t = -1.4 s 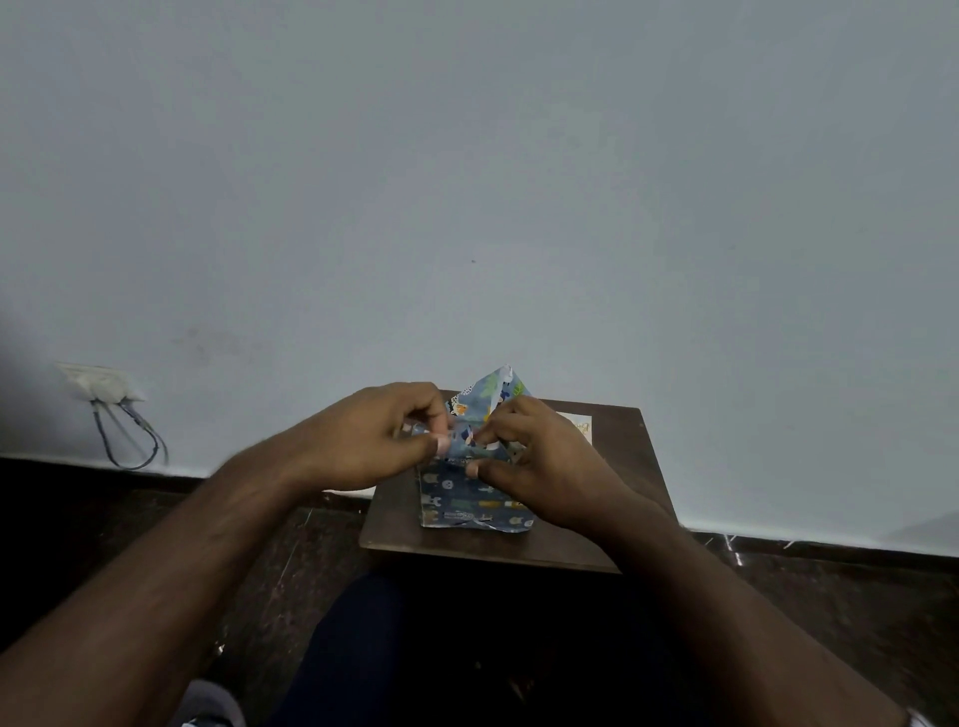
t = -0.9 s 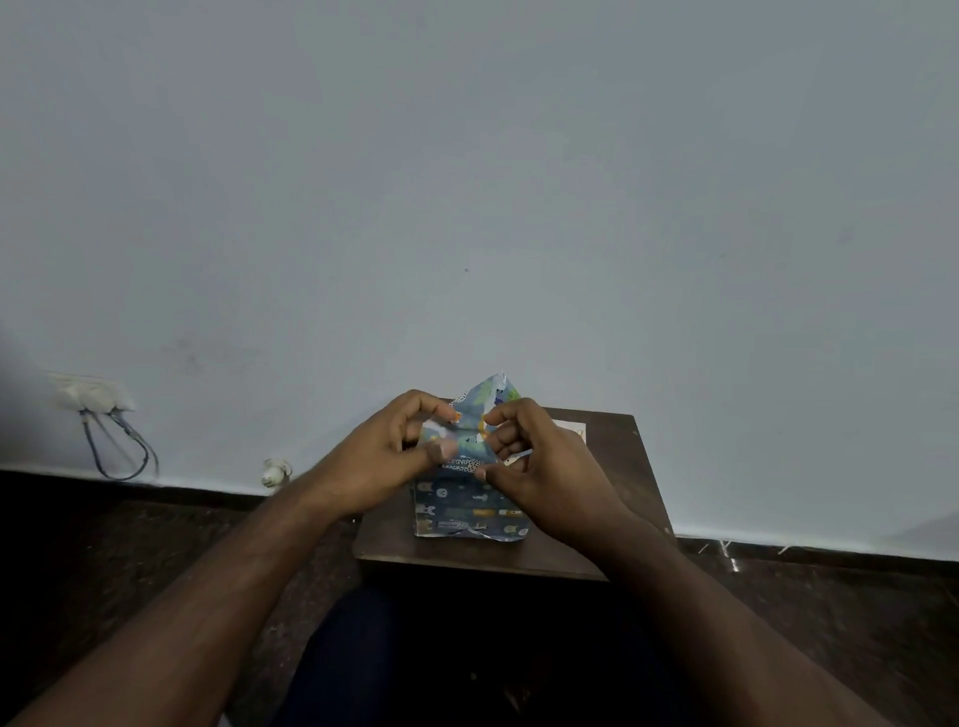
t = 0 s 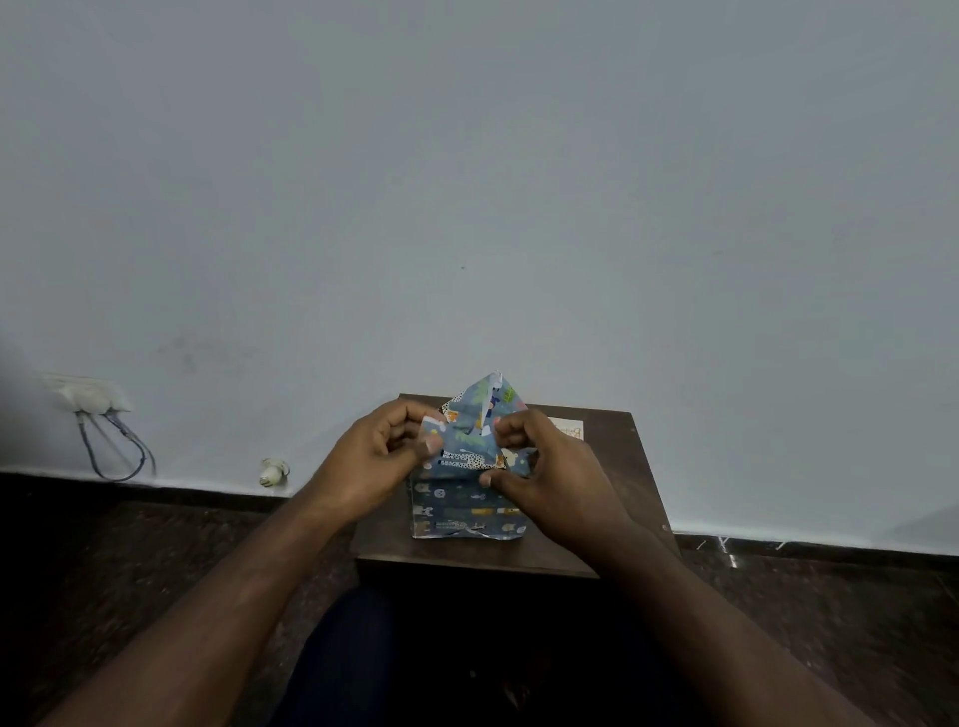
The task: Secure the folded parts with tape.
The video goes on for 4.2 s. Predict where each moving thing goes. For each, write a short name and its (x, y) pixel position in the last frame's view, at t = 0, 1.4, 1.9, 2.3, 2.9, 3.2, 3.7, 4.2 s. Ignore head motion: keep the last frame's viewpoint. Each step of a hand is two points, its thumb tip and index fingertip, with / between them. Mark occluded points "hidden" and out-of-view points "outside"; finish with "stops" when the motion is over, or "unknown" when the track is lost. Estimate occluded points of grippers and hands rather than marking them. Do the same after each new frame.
left hand: (439, 441)/(442, 426) (453, 453)/(454, 433) (452, 449)/(452, 427) (439, 440)/(450, 430) (436, 422)/(426, 419) (454, 458)/(458, 438) (446, 449)/(460, 436) (446, 454)/(455, 448)
right hand: (483, 474)/(497, 431) (489, 463)/(483, 443) (474, 448)/(483, 397) (468, 430)/(462, 412) (478, 441)/(482, 390) (480, 439)/(485, 388) (502, 469)/(497, 422) (494, 475)/(486, 429)

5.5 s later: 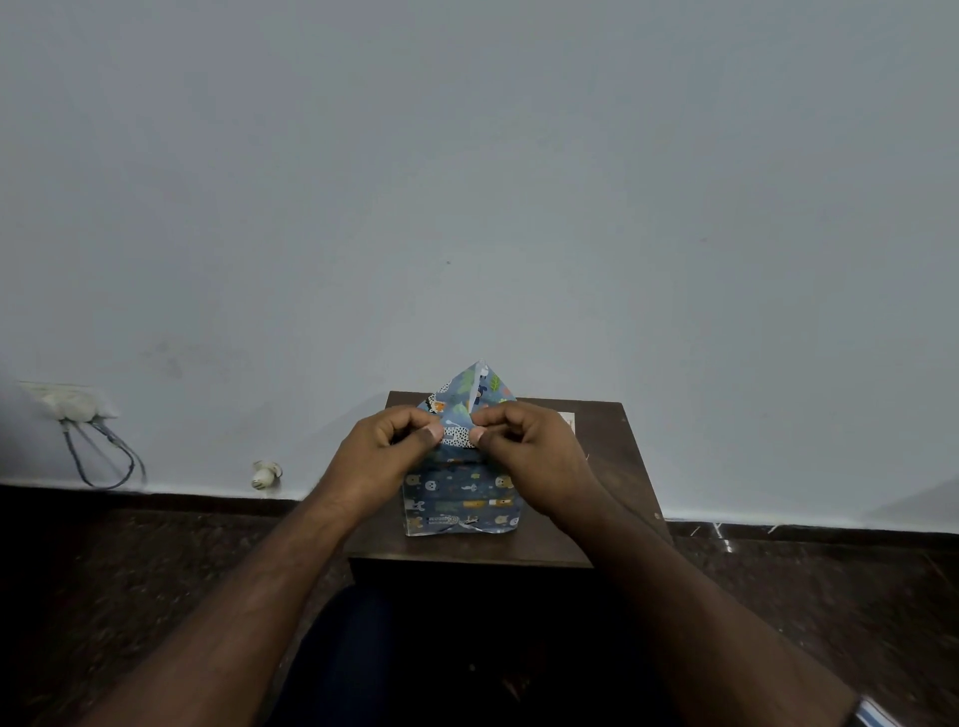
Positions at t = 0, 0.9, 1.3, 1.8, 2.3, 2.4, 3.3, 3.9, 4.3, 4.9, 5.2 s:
left hand: (437, 425)/(446, 433) (444, 425)/(451, 421) (444, 423)/(448, 411) (446, 425)/(455, 407) (449, 425)/(453, 410) (447, 425)/(450, 407) (446, 432)/(460, 423) (438, 422)/(451, 425) (437, 417)/(437, 417) stops
right hand: (472, 428)/(468, 426) (460, 426)/(459, 421) (460, 421)/(456, 427) (463, 418)/(461, 426) (466, 419)/(462, 423) (466, 421)/(460, 414) (468, 436)/(461, 438) (472, 428)/(463, 423) (489, 428)/(476, 420) (478, 448)/(470, 435) (479, 446)/(469, 434)

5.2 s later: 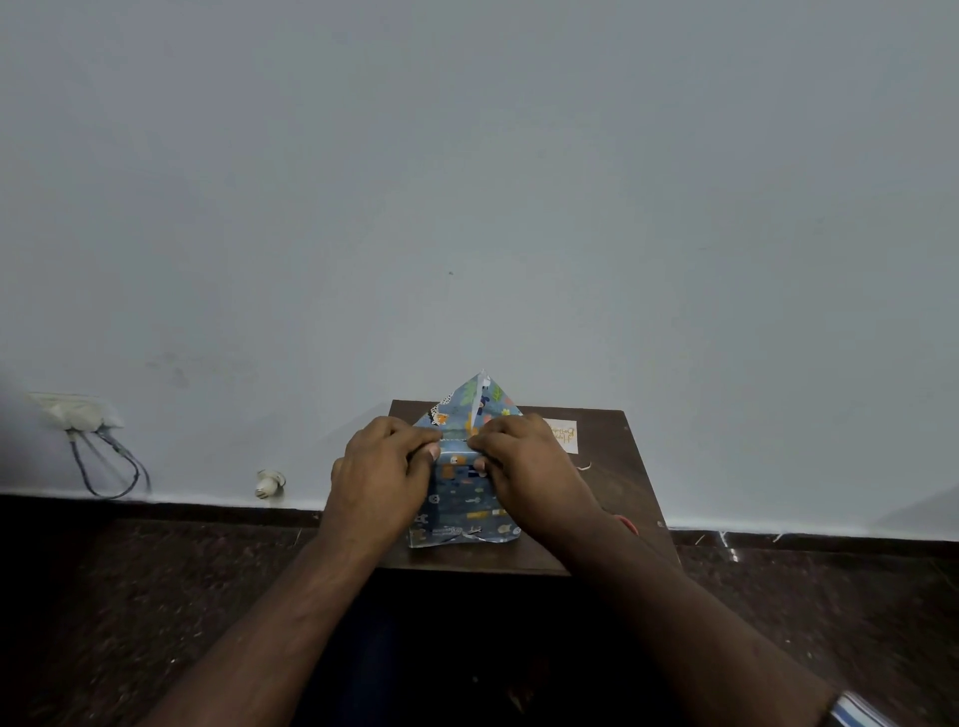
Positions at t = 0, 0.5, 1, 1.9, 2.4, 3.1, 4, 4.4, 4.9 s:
left hand: (430, 442)/(439, 428) (435, 443)/(441, 440) (444, 440)/(452, 429) (436, 446)/(445, 441) (457, 470)/(451, 447) (438, 448)/(444, 440) (442, 453)/(440, 441) (440, 449)/(441, 433) (437, 449)/(440, 427)
right hand: (481, 455)/(471, 443) (477, 451)/(468, 437) (472, 455)/(465, 441) (469, 473)/(457, 437) (478, 464)/(467, 450) (498, 464)/(476, 454) (495, 438)/(500, 432) (498, 440)/(493, 437) (518, 457)/(495, 446)

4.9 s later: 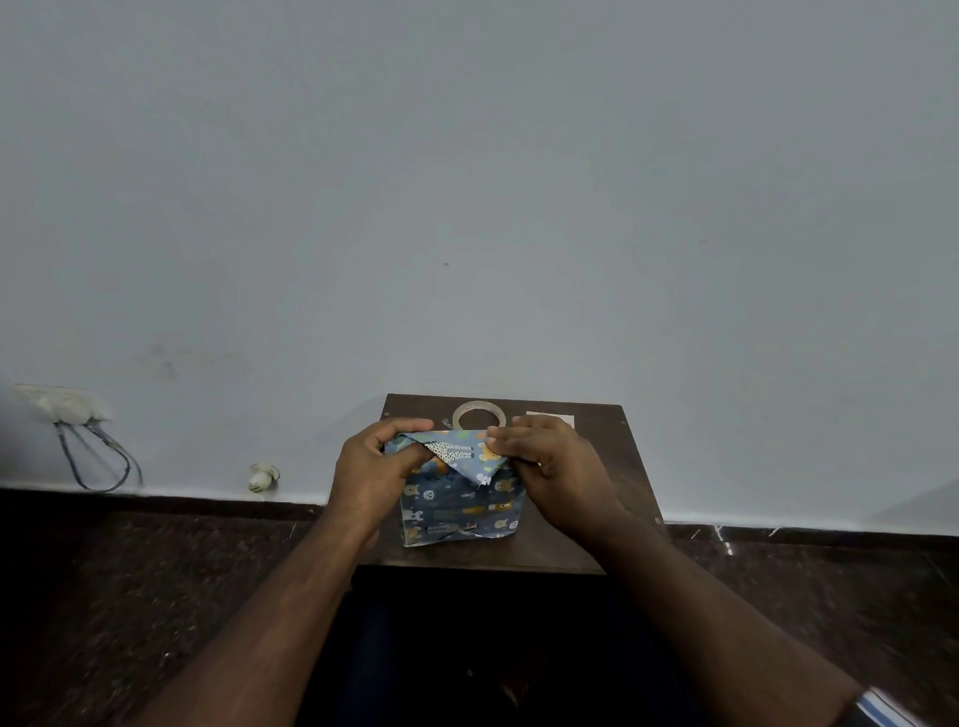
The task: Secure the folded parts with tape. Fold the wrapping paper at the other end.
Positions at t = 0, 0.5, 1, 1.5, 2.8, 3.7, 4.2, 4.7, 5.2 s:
box in blue patterned wrapping paper: (462, 486) (458, 483) (462, 485) (461, 486) (466, 499) stops
roll of clear tape: (479, 421) (479, 421) (479, 421) (479, 421) (479, 421) (479, 421) (479, 421) (474, 418) (505, 419)
left hand: (431, 446)/(434, 424) (426, 448)/(437, 420) (462, 449)/(448, 419) (454, 461)/(446, 422) (486, 501)/(489, 467) (497, 512)/(507, 491) (497, 515)/(509, 493) stops
right hand: (514, 455)/(491, 443) (522, 466)/(490, 444) (522, 476)/(491, 446) (475, 467)/(468, 416) (504, 493)/(514, 506) (511, 513)/(517, 510) (529, 469)/(520, 455) (490, 444)/(481, 438) (512, 457)/(505, 444)

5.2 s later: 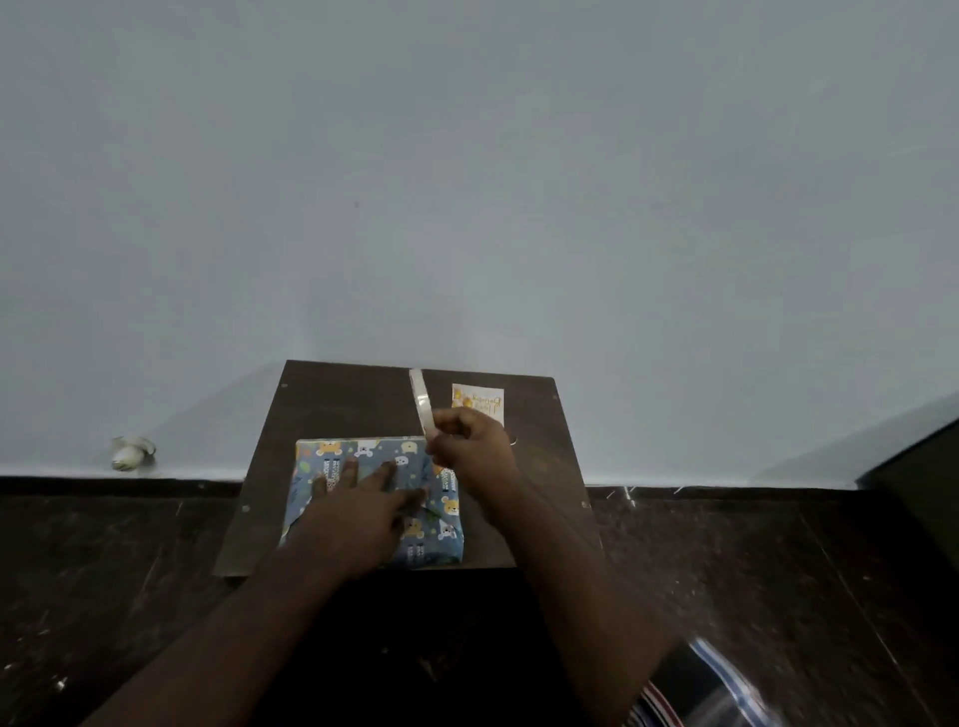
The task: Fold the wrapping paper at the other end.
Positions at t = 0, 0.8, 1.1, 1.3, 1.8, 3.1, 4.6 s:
roll of clear tape: (424, 406) (340, 474) (331, 490) (323, 493) (320, 539) (330, 572) (358, 574)
left hand: (410, 517)/(426, 483) (383, 494)/(377, 448) (383, 512)/(387, 467) (378, 506)/(378, 467) (386, 501)/(330, 481) (338, 462)/(351, 458) (354, 497)/(366, 448)
right hand: (433, 444)/(425, 428) (431, 471)/(436, 453) (397, 473)/(414, 462) (396, 488)/(410, 460) (387, 460)/(368, 455) (313, 565)/(345, 461) (527, 502)/(540, 505)

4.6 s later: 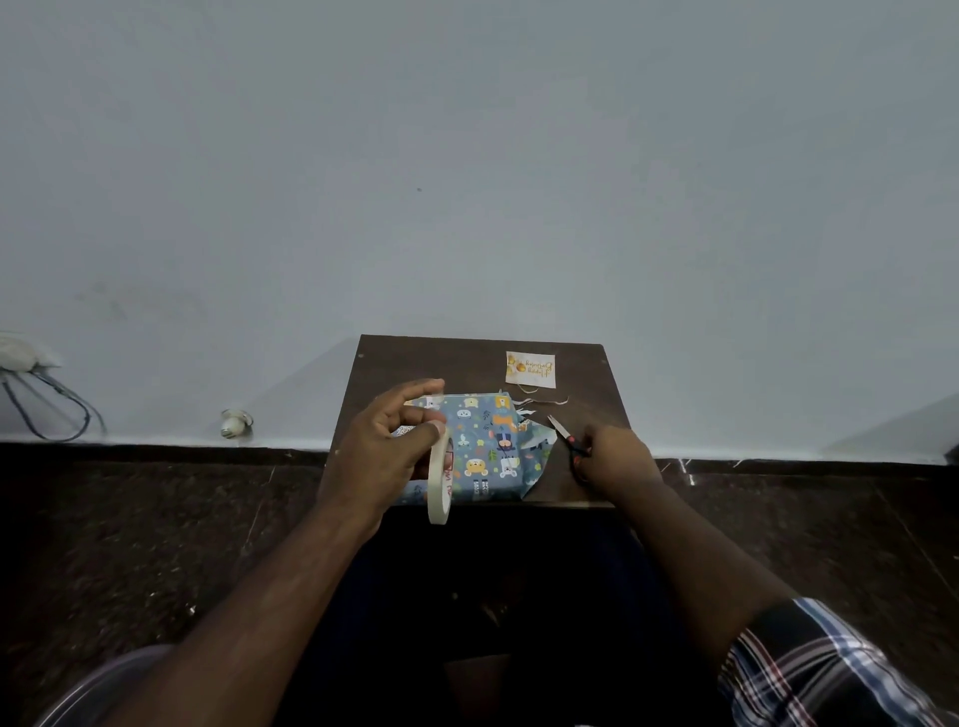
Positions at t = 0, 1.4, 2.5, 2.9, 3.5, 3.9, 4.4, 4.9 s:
roll of clear tape: (441, 474) (431, 474) (439, 462) (441, 456) (436, 437) (421, 422) (421, 417) (466, 361)
red and black scissors: (577, 448) (473, 419) (588, 445) stops
left hand: (431, 425)/(441, 383) (427, 416)/(435, 376) (443, 420)/(418, 366) (436, 428)/(416, 370) (440, 428)/(405, 354) (430, 421)/(385, 363) (417, 408)/(374, 360) (431, 397)/(416, 354)
right hand: (579, 450)/(591, 453) (512, 428)/(489, 417) (592, 457)/(609, 461) (495, 392)/(490, 375) (449, 399)/(430, 386) (441, 398)/(440, 385) (433, 423)/(443, 411) (487, 379)/(473, 376)

